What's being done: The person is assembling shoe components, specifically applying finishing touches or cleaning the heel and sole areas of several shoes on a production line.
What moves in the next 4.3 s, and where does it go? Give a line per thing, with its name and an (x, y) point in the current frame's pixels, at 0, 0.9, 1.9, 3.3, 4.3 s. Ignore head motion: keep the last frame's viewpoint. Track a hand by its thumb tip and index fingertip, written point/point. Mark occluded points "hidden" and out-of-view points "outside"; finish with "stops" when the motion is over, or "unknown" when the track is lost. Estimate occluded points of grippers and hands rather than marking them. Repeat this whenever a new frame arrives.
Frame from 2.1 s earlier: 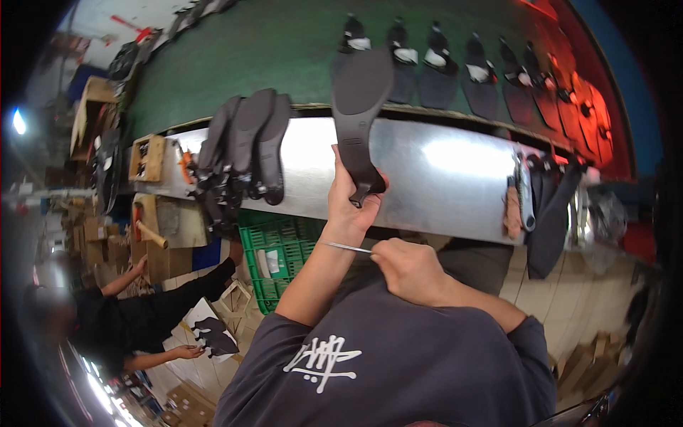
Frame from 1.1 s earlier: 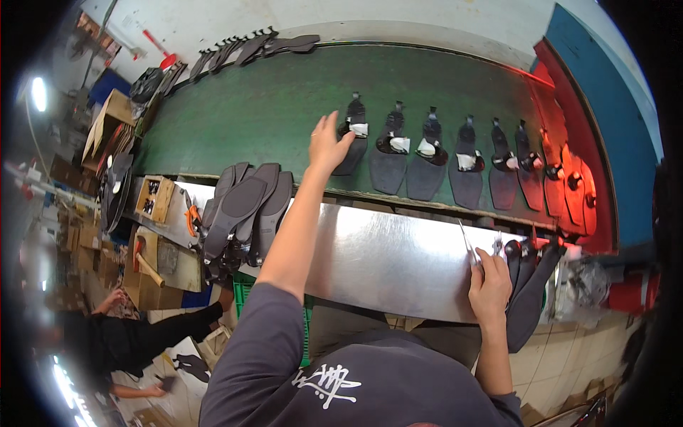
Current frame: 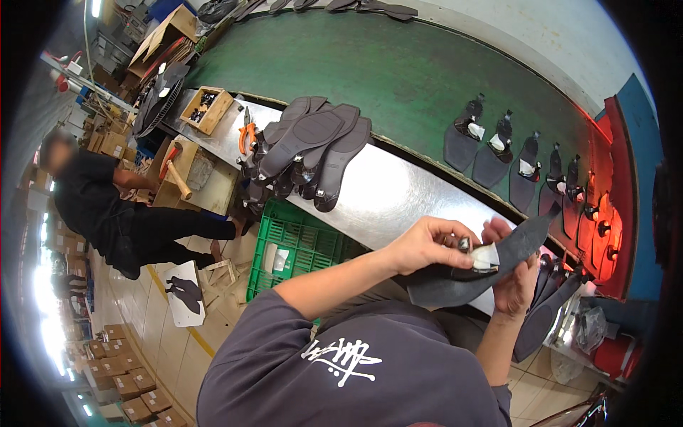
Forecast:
black shoe sole: (475, 272) (473, 283) stops
black heel with white patch: (475, 256) (440, 250) (441, 265) (439, 257) (428, 263)
left hand: (467, 259)/(474, 243) (425, 259)/(437, 238) (419, 272)/(436, 256) (428, 263)/(442, 247) (431, 243)/(442, 246)
right hand: (525, 270)/(511, 233) (455, 297)/(472, 267) (454, 298)/(465, 271) (439, 294)/(446, 282) (445, 283)/(457, 280)

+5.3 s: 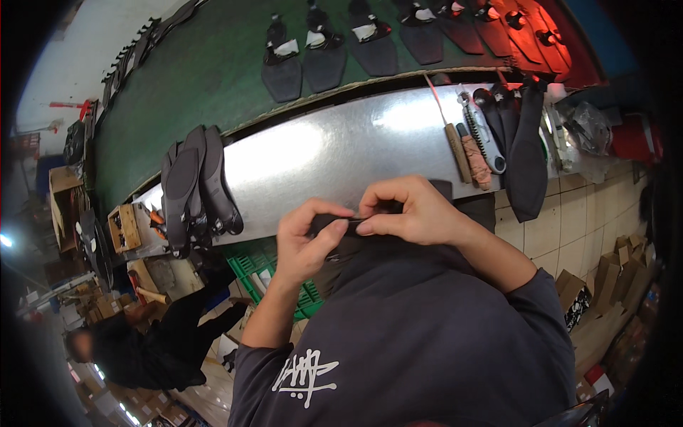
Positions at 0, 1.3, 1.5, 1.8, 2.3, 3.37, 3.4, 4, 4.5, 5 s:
wooden-handled metal awl: (449, 128) (369, 200) (369, 193) (359, 218) (360, 206) (352, 220) (352, 222) (371, 186) (368, 202) (392, 193)
black shoe sole: (386, 210) (359, 138) (356, 138) (383, 139) (380, 140) (292, 122) (297, 125) (306, 138) (275, 169) (223, 151)
black heel with white patch: (333, 224) (334, 210) (329, 211) (325, 209) (318, 210) (325, 207) (326, 207) (348, 180) (359, 183) (300, 199)
left hand: (340, 223)/(343, 215) (317, 183)/(330, 185) (311, 178)/(323, 184) (278, 185)/(323, 190) (266, 183)/(320, 190) (271, 171)/(321, 185) (274, 170)/(321, 184) (311, 168)/(335, 154) (346, 195)/(319, 154) (279, 196)/(275, 165)
right hand: (366, 227)/(368, 217) (370, 206)/(355, 182) (372, 199)/(356, 180) (359, 219)/(345, 194) (368, 214)/(361, 207) (358, 226)/(359, 224) (358, 230)/(359, 227) (373, 197)/(358, 167) (368, 204)/(350, 175) (384, 180)/(360, 157)

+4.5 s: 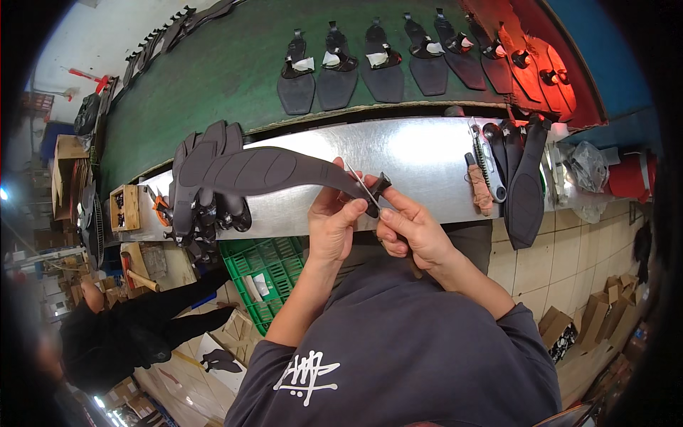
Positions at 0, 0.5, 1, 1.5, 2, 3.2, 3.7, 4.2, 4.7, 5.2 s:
wooden-handled metal awl: (382, 211) (407, 205) (422, 176) (447, 144) (452, 151) hidden (455, 161) stops
black shoe sole: (293, 171) (246, 145) (170, 186) stops
black heel with white patch: (376, 193) (320, 200) hidden hidden hidden hidden hidden hidden hidden hidden
black shoe sole: (297, 84) (297, 84) (297, 84) (297, 84) (295, 82) (222, 174) (292, 197) (404, 188) (407, 198) (402, 217)
black heel with white patch: (299, 66) (299, 66) (299, 66) (299, 66) (292, 71) (206, 157) (287, 178) (357, 212) (346, 204) (347, 211)
left hand: (362, 203)/(342, 162) (301, 193)/(300, 164) (138, 210)/(141, 205) (263, 85)/(242, 75) (296, 75)/(285, 68) (202, 164)/(201, 157) (278, 185)/(276, 164) (346, 220)/(347, 198) (340, 227)/(338, 203) (341, 229)/(336, 203)
right hand: (383, 212)/(368, 185) (400, 192)/(379, 170) (416, 168)/(402, 156) (454, 156)/(448, 137) (459, 155)/(455, 129) (418, 176)/(415, 175) (373, 201)/(369, 181) (404, 220)/(422, 193) (405, 229)/(402, 176) (405, 234)/(397, 197)

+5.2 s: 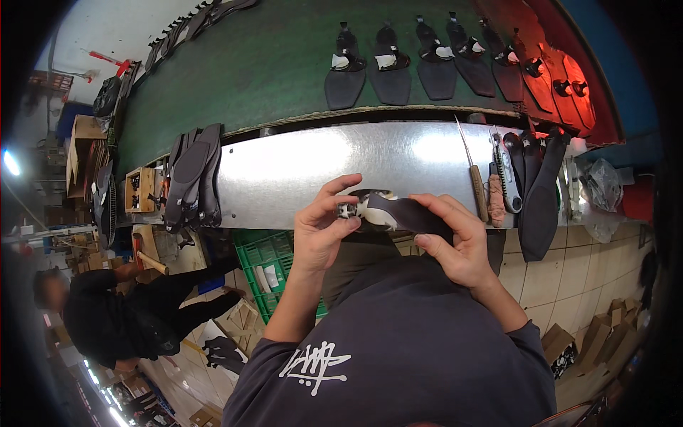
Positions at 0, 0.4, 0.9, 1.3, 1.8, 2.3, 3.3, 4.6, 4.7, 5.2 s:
black shoe sole: (419, 219) (409, 226) (406, 226) (406, 227) (407, 228) (410, 234) (412, 225) (415, 226) (415, 224) (407, 229)
black heel with white patch: (365, 208) (364, 210) (364, 210) (363, 211) (364, 212) (370, 218) (380, 213) (376, 206) (372, 203) (366, 214)
left hand: (358, 226)/(355, 200) (357, 224)/(357, 197) (358, 226)/(357, 199) (358, 228)/(357, 199) (360, 230)/(357, 198) (360, 235)/(364, 207) (366, 227)/(379, 197) (367, 219)/(376, 189) (366, 217)/(375, 188) (358, 207)/(372, 181)
right hand: (421, 236)/(416, 199) (414, 242)/(406, 207) (412, 242)/(404, 207) (410, 241)/(402, 208) (409, 241)/(400, 207) (409, 242)/(397, 211) (406, 235)/(398, 203) (400, 238)/(404, 226) (399, 236)/(402, 225) (402, 238)/(400, 217)

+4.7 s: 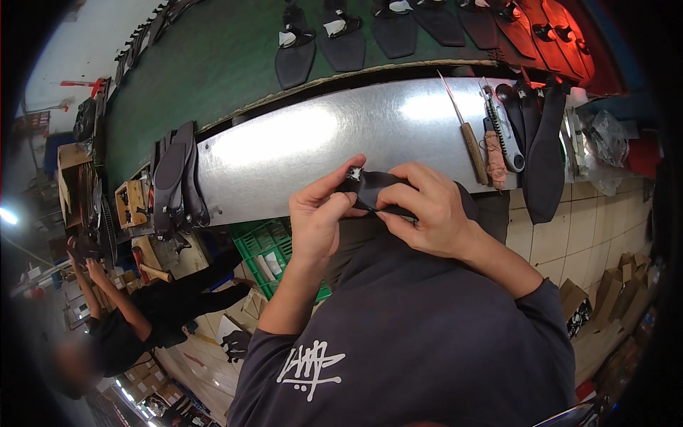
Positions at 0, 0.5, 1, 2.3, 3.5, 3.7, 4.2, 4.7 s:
wooden-handled metal awl: (464, 127) (464, 127) (464, 127) (457, 109) (390, 183) (384, 207) (393, 204) (359, 238)
black shoe sole: (406, 197) (397, 205) (402, 207) (328, 124) (380, 132) (385, 134) (398, 154) (390, 149)
black heel with white patch: (352, 181) (349, 194) (353, 209) (296, 187) (347, 201) (341, 198) (332, 201) (326, 195)
left hand: (351, 196)/(355, 162) (339, 187)/(352, 155) (353, 208)/(367, 189) (286, 176)/(293, 161) (340, 164)/(352, 169) (317, 162)/(340, 166) (281, 181)/(337, 180) (268, 171)/(327, 172)
right hand: (390, 213)/(391, 201) (392, 215)/(386, 193) (389, 212)/(398, 205) (463, 103)/(465, 81) (394, 188)/(378, 168) (386, 208)/(376, 171) (388, 203)/(368, 197) (371, 240)/(368, 234)

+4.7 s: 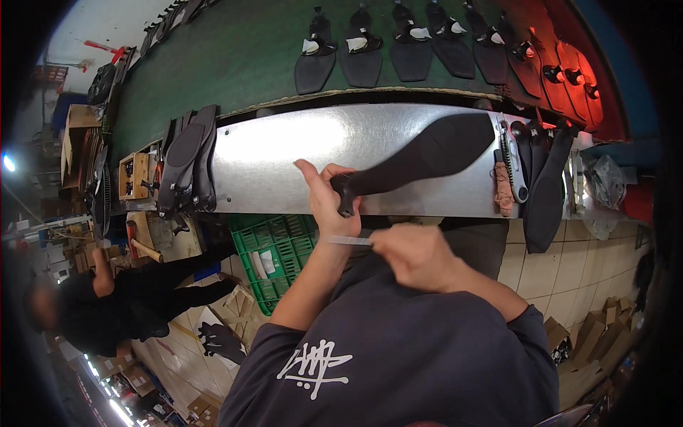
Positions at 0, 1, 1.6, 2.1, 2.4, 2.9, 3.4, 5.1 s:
wooden-handled metal awl: (372, 242) (381, 219) (453, 149) (468, 142) (475, 157) stops
black shoe sole: (411, 164) (357, 112) (180, 156) stops
black heel with white patch: (345, 197) (362, 198) hidden hidden hidden hidden hidden hidden
black shoe sole: (315, 65) (315, 65) (315, 65) (315, 65) (315, 63) (411, 139) (443, 173) (424, 225)
black heel with white patch: (316, 46) (316, 46) (316, 46) (306, 48) (307, 50) (382, 121) (374, 189) (378, 205)
left hand: (293, 165)/(348, 177) (328, 149)/(363, 165) (197, 193)/(195, 192) (323, 47)/(298, 47) (314, 54)/(304, 54) (365, 132)/(362, 116) (360, 185)/(365, 163) (363, 220)/(371, 191)
right hand: (382, 247)/(380, 241) (383, 226)/(389, 226) (457, 165)/(451, 147) (474, 163)/(473, 136) (488, 161)/(490, 133) (466, 170)/(458, 128) (441, 224)/(461, 200) (422, 237)/(415, 198)

